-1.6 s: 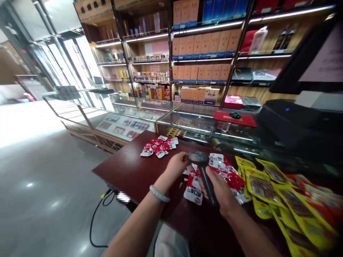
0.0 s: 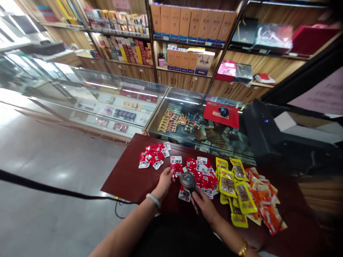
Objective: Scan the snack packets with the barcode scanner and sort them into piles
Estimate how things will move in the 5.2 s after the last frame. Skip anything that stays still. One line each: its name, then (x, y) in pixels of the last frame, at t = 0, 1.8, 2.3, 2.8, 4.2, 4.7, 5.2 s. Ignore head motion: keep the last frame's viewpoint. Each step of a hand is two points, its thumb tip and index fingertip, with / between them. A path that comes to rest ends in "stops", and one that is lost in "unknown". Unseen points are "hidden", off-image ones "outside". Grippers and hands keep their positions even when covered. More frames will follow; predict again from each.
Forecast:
black handheld barcode scanner: (190, 188) (196, 183) (197, 182) (192, 179) (176, 164) (187, 172) (198, 178)
red and white snack packet: (165, 148) (165, 148) (165, 148) (165, 148) (165, 146) (175, 158) (190, 164)
right hand: (192, 192)/(189, 191) (198, 186)/(195, 188) (200, 185)/(197, 186) (193, 181)/(191, 184) (177, 165)/(176, 169) (189, 173)/(188, 179) (199, 180)/(198, 185)

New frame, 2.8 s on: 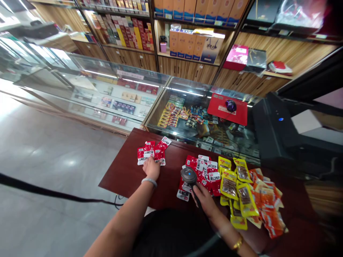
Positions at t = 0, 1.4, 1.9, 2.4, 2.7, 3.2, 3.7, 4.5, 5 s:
black handheld barcode scanner: (191, 182) (175, 164) (187, 174) (198, 181) (190, 179) (186, 174) (201, 175) (185, 178) (195, 178)
red and white snack packet: (164, 144) (165, 143) (175, 156) (190, 164) hidden hidden hidden hidden hidden
red and white snack packet: (149, 149) (149, 149) (149, 149) (149, 149) (150, 147) (166, 152) (184, 164) hidden hidden
red and white snack packet: (141, 156) (141, 156) (141, 156) (141, 156) (141, 156) (141, 156) (141, 156) (144, 154) (180, 168)
left hand: (161, 161)/(155, 160) (163, 145)/(160, 139) (176, 157)/(174, 156) (190, 168)/(190, 166) (155, 149)/(148, 148) (164, 157)/(161, 155) (182, 169)/(180, 167) (146, 155)/(137, 155) (180, 171)/(178, 168)
right hand: (193, 185)/(191, 186) (176, 167)/(175, 169) (189, 176)/(188, 181) (200, 185)/(198, 188) (192, 183)/(191, 185) (188, 177)/(187, 181) (204, 176)/(200, 180) (186, 180)/(185, 185) (198, 181)/(195, 186)

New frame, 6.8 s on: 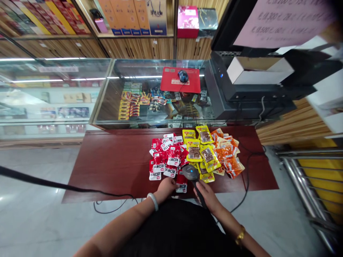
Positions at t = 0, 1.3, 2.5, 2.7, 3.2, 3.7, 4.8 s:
black handheld barcode scanner: (193, 179) (129, 168) (153, 163) (145, 162) (122, 167) (141, 165) (125, 171)
red and white snack packet: (181, 184) (112, 158) (100, 155) stops
red and white snack packet: hidden hidden (161, 167) (152, 169) (123, 162) (117, 155) (117, 155)
red and white snack packet: hidden hidden hidden hidden hidden (136, 173) (117, 171)
left hand: (178, 186)/(175, 186) (110, 161)/(109, 164) (155, 160)/(156, 159) (143, 162)/(143, 161) (114, 162)/(113, 164) (135, 167)/(132, 164) (122, 175)/(117, 174)
right hand: (196, 182)/(196, 186) (130, 172)/(133, 173) (153, 164)/(158, 169) (144, 164)/(148, 168) (120, 169)/(126, 170) (140, 166)/(145, 170) (125, 173)/(129, 174)

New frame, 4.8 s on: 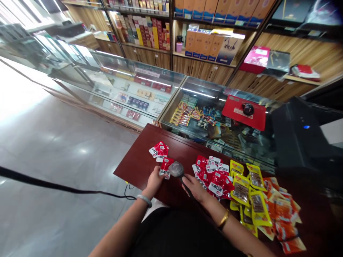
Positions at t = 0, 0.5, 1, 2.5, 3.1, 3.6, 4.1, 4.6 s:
black handheld barcode scanner: (180, 174) (195, 175) (216, 184) (210, 193) (216, 192) (186, 177) (182, 173) (213, 187)
red and white snack packet: (166, 168) (154, 160) (156, 160) (156, 160) (156, 160) (156, 160) hidden hidden
red and white snack packet: hidden hidden (201, 162) (163, 156) stops
red and white snack packet: hidden hidden hidden (198, 178) (195, 174) (174, 173) (165, 171) (157, 168)
left hand: (166, 174)/(162, 171) (169, 163)/(164, 157) (200, 161)/(198, 161) (191, 173)/(190, 171) (192, 179)/(190, 178) (174, 178)/(171, 179) unknown
right hand: (182, 177)/(180, 179) (197, 179)/(195, 183) (220, 186)/(215, 192) (214, 197)/(209, 198) (221, 196)/(215, 198) (189, 179)/(187, 182) (184, 176)/(181, 177) (217, 189)/(212, 194)

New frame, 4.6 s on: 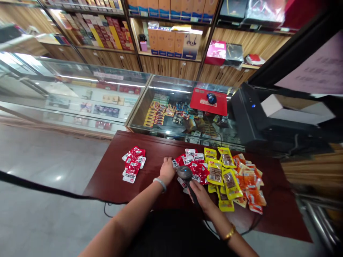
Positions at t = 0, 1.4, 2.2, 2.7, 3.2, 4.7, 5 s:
black handheld barcode scanner: (187, 179) (149, 177) (207, 183) (192, 180) (156, 175) (195, 178) (194, 176)
red and white snack packet: (178, 162) (122, 170) (122, 169) (122, 169) (122, 169) hidden hidden
red and white snack packet: hidden hidden (193, 174) (174, 171) (148, 175) hidden hidden
left hand: (175, 168)/(173, 160) (123, 175)/(121, 179) (194, 180)/(188, 180) (172, 177)/(169, 180) (147, 182)/(146, 185) (176, 160)/(176, 162) (183, 165)/(180, 161)
right hand: (189, 181)/(188, 186) (149, 179)/(150, 181) (210, 184)/(208, 191) (195, 181)/(193, 187) (158, 175)/(159, 180) (198, 179)/(197, 186) (196, 177)/(196, 183)

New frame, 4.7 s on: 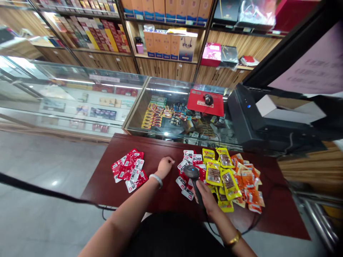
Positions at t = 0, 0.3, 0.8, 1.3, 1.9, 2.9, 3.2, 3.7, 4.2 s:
black handheld barcode scanner: (194, 180) (193, 178) (184, 177) (155, 176) (165, 174) (202, 181) (182, 175) (149, 168) (162, 170)
red and white snack packet: (184, 166) (184, 165) (166, 168) (139, 170) (120, 166) hidden hidden hidden hidden
red and white snack packet: hidden hidden hidden hidden hidden (186, 172) (172, 171) (130, 160) (124, 163)
left hand: (175, 162)/(174, 164) (182, 166)/(179, 163) (157, 165)/(156, 168) (132, 169)/(131, 174) (127, 166)/(119, 168) (184, 174)/(182, 175) (170, 172)/(166, 175) (128, 159)/(127, 163) (130, 160)/(126, 162)
right hand: (197, 181)/(196, 188) (195, 179)/(195, 185) (185, 178)/(186, 184) (156, 177)/(158, 179) (166, 176)/(166, 179) (205, 182)/(204, 189) (184, 175)/(184, 182) (151, 169)/(152, 173) (163, 172)/(164, 176)

